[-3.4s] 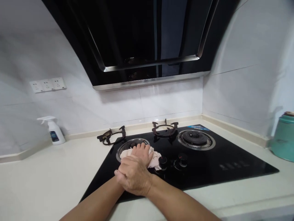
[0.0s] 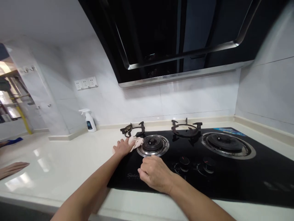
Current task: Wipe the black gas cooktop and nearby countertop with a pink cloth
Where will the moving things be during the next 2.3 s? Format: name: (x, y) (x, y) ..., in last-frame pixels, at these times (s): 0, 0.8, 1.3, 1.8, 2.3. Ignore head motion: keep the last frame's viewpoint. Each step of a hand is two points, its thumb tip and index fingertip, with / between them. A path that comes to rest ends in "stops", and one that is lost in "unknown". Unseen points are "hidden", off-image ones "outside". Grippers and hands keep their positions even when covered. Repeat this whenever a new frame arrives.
pink cloth: (134, 143) (118, 177) (127, 163) (127, 170) (142, 180)
left hand: (134, 141)/(129, 139) (113, 177)/(115, 171) (124, 163)/(123, 157) (126, 172)/(123, 162) (139, 179)/(139, 169)
right hand: (139, 170)/(144, 175) (141, 168)/(145, 174) (143, 166)/(146, 173) (144, 160)/(148, 167) (148, 157)/(151, 164)

